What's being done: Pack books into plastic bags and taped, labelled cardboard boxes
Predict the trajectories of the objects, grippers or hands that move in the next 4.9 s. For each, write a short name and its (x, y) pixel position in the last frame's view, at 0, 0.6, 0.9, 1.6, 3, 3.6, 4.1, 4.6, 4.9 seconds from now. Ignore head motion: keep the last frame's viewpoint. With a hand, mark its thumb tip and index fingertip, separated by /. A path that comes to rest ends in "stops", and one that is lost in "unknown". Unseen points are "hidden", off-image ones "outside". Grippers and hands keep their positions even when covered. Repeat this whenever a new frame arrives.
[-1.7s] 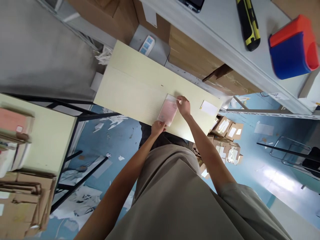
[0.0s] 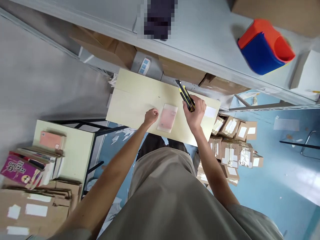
pink book in clear plastic bag: (167, 118) (167, 118) (167, 118) (167, 118) (167, 118) (167, 118) (169, 118) (173, 116) (181, 111)
yellow and black utility knife: (186, 97) (171, 115) (164, 111) (160, 115) (208, 70) (210, 34) (215, 41) stops
left hand: (157, 113)/(159, 112) (157, 114)/(162, 110) (154, 111)/(163, 107) (155, 111)/(163, 110) (175, 102)/(185, 90) (165, 97)/(170, 84) (162, 125)/(163, 119) (169, 121)/(167, 114) (167, 108)/(172, 104)
right hand: (185, 102)/(188, 96) (169, 120)/(173, 114) (163, 115)/(167, 109) (160, 120)/(163, 114) (203, 84)/(213, 72) (214, 46)/(215, 35) (174, 122)/(175, 119) (172, 118)/(174, 118) (185, 118)/(183, 112)

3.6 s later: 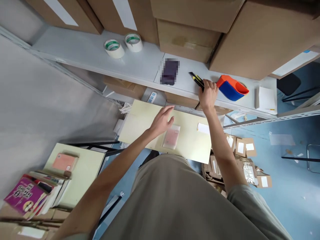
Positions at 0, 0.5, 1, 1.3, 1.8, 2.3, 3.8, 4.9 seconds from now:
pink book in clear plastic bag: (171, 137) (173, 136) (177, 133) (184, 127) (187, 129) (187, 132) (164, 141) (137, 115)
yellow and black utility knife: (198, 81) (203, 85) stops
left hand: (172, 117)/(176, 109) (168, 142)/(168, 137) (174, 138)/(171, 133) (174, 125)/(176, 123) (185, 133)/(182, 131) (188, 145)/(189, 134) (161, 141)/(162, 138) (130, 123)/(134, 122)
right hand: (202, 86)/(201, 80) (178, 139)/(178, 137) (177, 135)/(178, 135) (188, 131)/(186, 128) (193, 132)/(194, 126) (189, 134)/(186, 140) (167, 142)/(168, 139) (137, 127)/(139, 124)

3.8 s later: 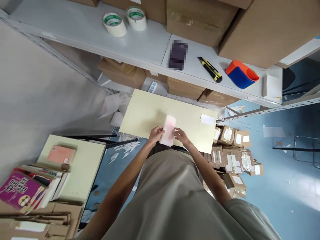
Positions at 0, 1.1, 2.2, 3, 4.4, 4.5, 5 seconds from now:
pink book in clear plastic bag: (169, 131) (138, 105) (140, 107) stops
small cardboard box with white labels: outside outside outside outside (76, 198) (86, 190) (146, 149)
left hand: (165, 130)/(165, 128) (131, 113)/(135, 112) (68, 223)/(81, 210) outside (17, 231)/(38, 209) (32, 219)/(50, 199) (118, 157)/(120, 151)
right hand: (172, 132)/(172, 129) (138, 117)/(140, 114) (99, 189)/(106, 182) outside (103, 201)/(113, 189) (112, 195)/(121, 183) (167, 158)/(169, 153)

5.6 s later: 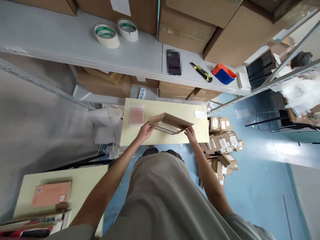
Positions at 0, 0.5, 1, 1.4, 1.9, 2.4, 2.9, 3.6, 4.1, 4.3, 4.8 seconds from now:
orange and blue tape dispenser: (224, 74) (224, 74) (224, 74) (224, 74) (224, 74) (224, 74) (224, 74) (218, 73) (218, 76) (216, 79) (192, 100)
small cardboard box with white labels: (170, 123) (173, 120) (178, 117) (179, 116) (178, 119) (178, 119) (177, 120) stops
left hand: (155, 126)/(154, 125) (158, 116)/(160, 120) (171, 115)/(166, 118) (173, 122)/(163, 112) (171, 121)/(167, 116) (171, 120)/(169, 115) (172, 118)/(169, 116) (228, 79)/(230, 77) (218, 86)/(219, 85) (212, 93)/(211, 90) (187, 111)/(185, 111)
right hand: (184, 128)/(184, 124) (188, 119)/(185, 116) (192, 113)/(187, 112) (192, 122)/(192, 112) (191, 119)/(188, 116) (191, 119)/(187, 116) (191, 119)/(188, 117) (222, 76)/(225, 70) (221, 81)/(222, 77) (218, 85)/(218, 84) (190, 104)/(187, 104)

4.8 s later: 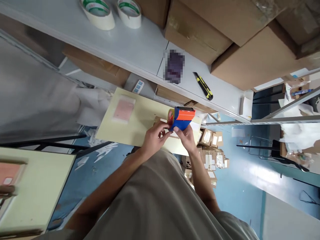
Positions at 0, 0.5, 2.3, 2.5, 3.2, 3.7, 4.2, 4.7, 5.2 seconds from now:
orange and blue tape dispenser: (182, 118) (160, 120) (172, 142) (169, 130) (164, 126) (164, 128) (172, 129) (181, 132) (181, 133)
small cardboard box with white labels: (158, 123) (158, 123) (158, 123) (158, 123) (160, 125) (162, 127) (166, 127) stops
left hand: (171, 130)/(170, 129) (149, 129)/(149, 123) (144, 127)/(144, 130) (150, 121)/(146, 125) unknown
right hand: (175, 127)/(174, 122) (151, 127)/(159, 123) (160, 145)/(180, 151) (158, 132)/(178, 138) (154, 127)/(172, 132) (153, 129)/(171, 134) (164, 131)/(179, 135) (173, 136)/(184, 137) (175, 135)/(181, 135)

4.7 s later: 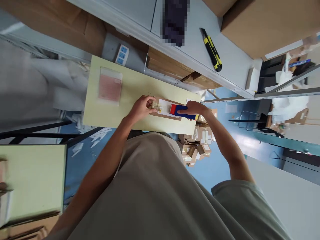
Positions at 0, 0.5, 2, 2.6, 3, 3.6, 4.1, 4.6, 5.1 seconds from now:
orange and blue tape dispenser: (183, 111) (182, 112) (188, 117) (220, 96) (240, 58) (234, 62) stops
small cardboard box with white labels: (166, 109) (171, 109) (163, 111) (188, 114) (188, 114) (172, 111) (169, 112) (173, 99) (163, 111)
left hand: (159, 111)/(154, 102) (155, 102)/(152, 103) (149, 105)/(146, 105) (216, 101)/(218, 92) (236, 87)/(246, 75) (153, 104)/(146, 102) (153, 107)/(152, 109) (151, 110)/(149, 105) (143, 122)/(145, 121)
right hand: (175, 117)/(187, 117) (176, 115)/(182, 115) (182, 120)/(181, 119) (216, 104)/(220, 99) (236, 64)/(237, 58) (180, 111)/(184, 104) (178, 112)/(176, 110) (181, 115)/(181, 107) (175, 124)/(172, 119)

